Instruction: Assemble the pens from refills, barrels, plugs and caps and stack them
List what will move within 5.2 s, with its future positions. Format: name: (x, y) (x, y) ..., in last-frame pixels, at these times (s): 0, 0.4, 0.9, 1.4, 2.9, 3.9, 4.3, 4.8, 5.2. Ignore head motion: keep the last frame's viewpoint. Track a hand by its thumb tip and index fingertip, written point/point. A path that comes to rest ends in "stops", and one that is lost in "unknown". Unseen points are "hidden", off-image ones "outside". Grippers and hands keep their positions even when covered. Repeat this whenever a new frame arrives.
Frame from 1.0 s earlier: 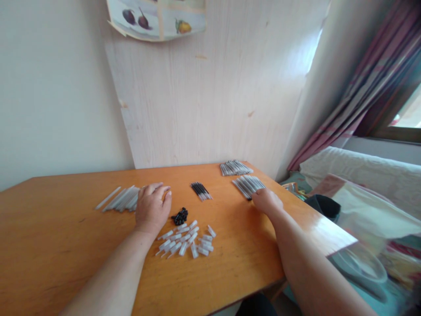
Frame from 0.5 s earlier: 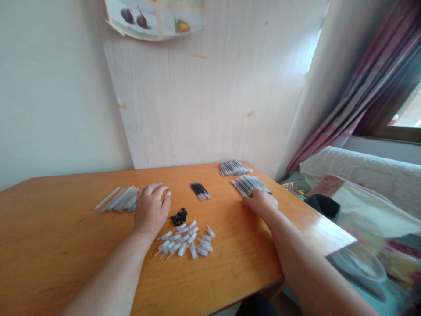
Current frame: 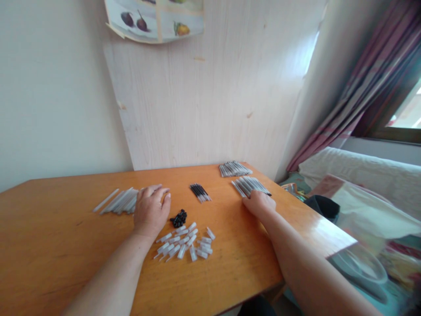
left hand: (170, 195)/(169, 191) (170, 195)/(169, 191) (170, 195)/(169, 191) (170, 195)/(169, 191) (170, 196)/(170, 192) (159, 194)/(161, 190) (123, 194)/(126, 189) (129, 201)/(132, 196) (136, 207)/(138, 206)
right hand: (245, 198)/(250, 200) (257, 187)/(255, 188) (251, 193)/(248, 198) (240, 194)/(236, 193) (248, 190)/(245, 189) (218, 184)/(217, 188) (220, 189)/(218, 189) stops

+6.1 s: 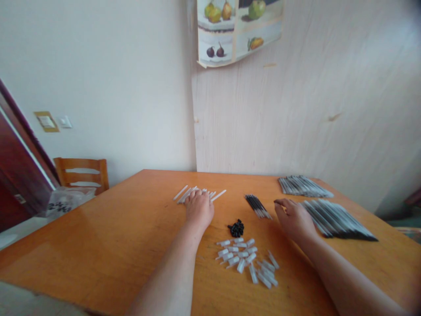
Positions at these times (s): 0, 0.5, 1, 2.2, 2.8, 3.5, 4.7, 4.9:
translucent pen barrel: (216, 197) (246, 210) (229, 197) (220, 195) (219, 189) (222, 197) (232, 208) (230, 202)
black ink refill: hidden hidden hidden (267, 207) (266, 191) (252, 200) (248, 206) hidden
left hand: (210, 203)/(210, 202) (241, 211)/(240, 210) (233, 195)/(233, 197) (223, 192)/(222, 197) (222, 195)/(223, 192) (217, 201)/(224, 202) (230, 211)/(237, 212) (230, 208)/(235, 208)
right hand: (277, 206)/(273, 204) (260, 215)/(255, 212) (261, 212)/(257, 209) (273, 214)/(274, 216) (279, 202)/(278, 209) (274, 205)/(277, 216) (264, 208)/(266, 219) (260, 214)/(258, 219)

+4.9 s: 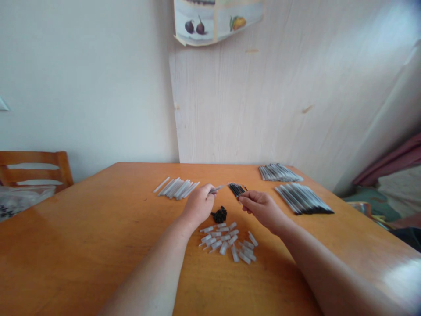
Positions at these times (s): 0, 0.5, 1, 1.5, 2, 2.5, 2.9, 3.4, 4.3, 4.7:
translucent pen barrel: (212, 190) (213, 189) (214, 189) (218, 193) (220, 196) (223, 199) (222, 199) (224, 200) stops
left hand: (213, 196)/(218, 196) (212, 195)/(217, 195) (212, 195)/(217, 195) (215, 199)/(221, 198) (219, 201)/(224, 202) (219, 203)/(224, 205) (218, 203)/(224, 204) (219, 205)/(225, 206) (228, 203)/(226, 209) (230, 205)/(226, 210)
right hand: (241, 200)/(240, 204) (231, 219)/(229, 218) (230, 218)/(228, 217) (237, 201)/(238, 201) (240, 197)/(236, 196) (237, 197)/(239, 197) (236, 198)/(238, 198) (235, 199)/(238, 200) (237, 200)/(237, 200) (238, 200)/(240, 206)

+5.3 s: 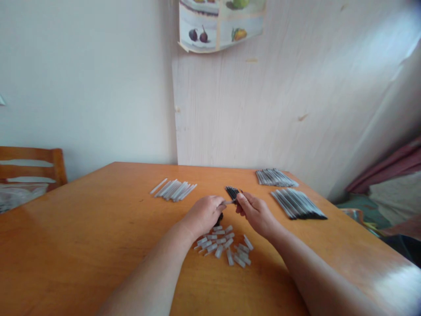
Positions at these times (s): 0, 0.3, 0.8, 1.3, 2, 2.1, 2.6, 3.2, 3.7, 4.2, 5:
translucent pen barrel: (223, 205) (222, 203) (224, 206) (223, 204) (223, 203) (223, 204) (227, 201) (227, 201) (229, 200) (232, 199) (214, 186)
small black end plug: (235, 202) (233, 201) (233, 201) (232, 202) (233, 200) (233, 201) (240, 195) (241, 194) hidden hidden (214, 168)
left hand: (226, 207)/(226, 211) (225, 206)/(224, 210) (228, 208)/(227, 213) (227, 206)/(227, 209) (226, 206)/(225, 210) (226, 206)/(225, 210) (227, 204)/(226, 212) (227, 206)/(227, 212) (226, 206)/(225, 212) (228, 206)/(227, 207) (220, 187)/(216, 188)
right hand: (239, 196)/(237, 208) (236, 203)/(235, 205) (236, 199)/(238, 212) (236, 202)/(236, 207) (237, 201)/(236, 206) (236, 202)/(235, 207) (243, 196)/(241, 201) (243, 193)/(245, 200) (244, 193)/(245, 200) (247, 191)/(249, 199) (252, 241)/(257, 243)

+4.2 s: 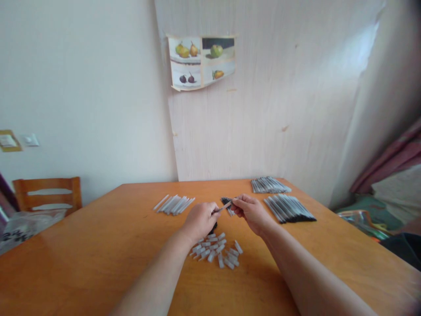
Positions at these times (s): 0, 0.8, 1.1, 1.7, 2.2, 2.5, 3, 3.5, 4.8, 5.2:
translucent pen barrel: (222, 208) (206, 198) (208, 199) (207, 198) (206, 198) (206, 197) (209, 199) (210, 199) (209, 200) (211, 197)
small black end plug: hidden (206, 182) (207, 183) (205, 182) (197, 184) (196, 185) (199, 185) (199, 186) (196, 188) (205, 183)
translucent pen cap: (238, 248) (239, 248) (241, 247) (231, 231) (224, 219) (223, 217) (222, 215) (222, 212) (221, 211) (218, 212)
left hand: (220, 215)/(219, 216) (211, 198)/(209, 200) (212, 200)/(210, 201) (212, 198)/(210, 201) (211, 198)/(208, 199) (211, 197)/(208, 199) (214, 198)/(212, 200) (215, 199)/(213, 201) (215, 198)/(213, 202) (218, 202)/(215, 200)
right hand: (233, 200)/(236, 206) (242, 246)/(247, 247) (243, 249)/(247, 249) (242, 233)/(242, 235) (224, 222)/(225, 222) (224, 220)/(224, 222) (223, 217)/(223, 220) (223, 215)/(224, 217) (223, 214)/(222, 216) (227, 208)/(229, 212)

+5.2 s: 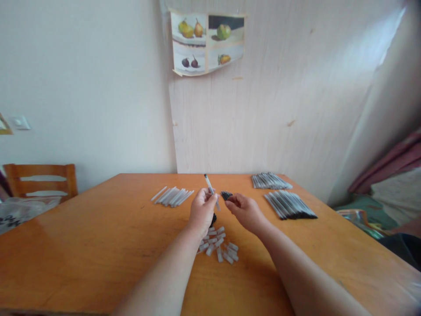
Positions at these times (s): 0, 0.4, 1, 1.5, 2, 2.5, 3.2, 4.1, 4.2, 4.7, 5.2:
translucent pen barrel: (211, 190) (225, 200) (228, 208) (234, 194) (260, 189) (272, 185) (282, 199) (288, 202) (288, 202) hidden hidden
translucent pen cap: (218, 205) (219, 204) (221, 203) (223, 186) (251, 180) (263, 175) (272, 190) (280, 193) (280, 193) hidden hidden
left hand: (218, 195)/(216, 193) (219, 206)/(224, 203) (217, 205)/(223, 200) (201, 194)/(198, 187) (196, 193)/(195, 193) (197, 196)/(199, 198) stops
right hand: (228, 202)/(229, 206) (235, 194)/(235, 202) (235, 211)/(236, 216) (247, 202)/(248, 207) (268, 198)/(268, 202) (279, 193)/(280, 198) (291, 207)/(291, 209) (292, 210)/(294, 210) (294, 209)/(295, 209) (298, 205)/(298, 208) (285, 200)/(283, 202)

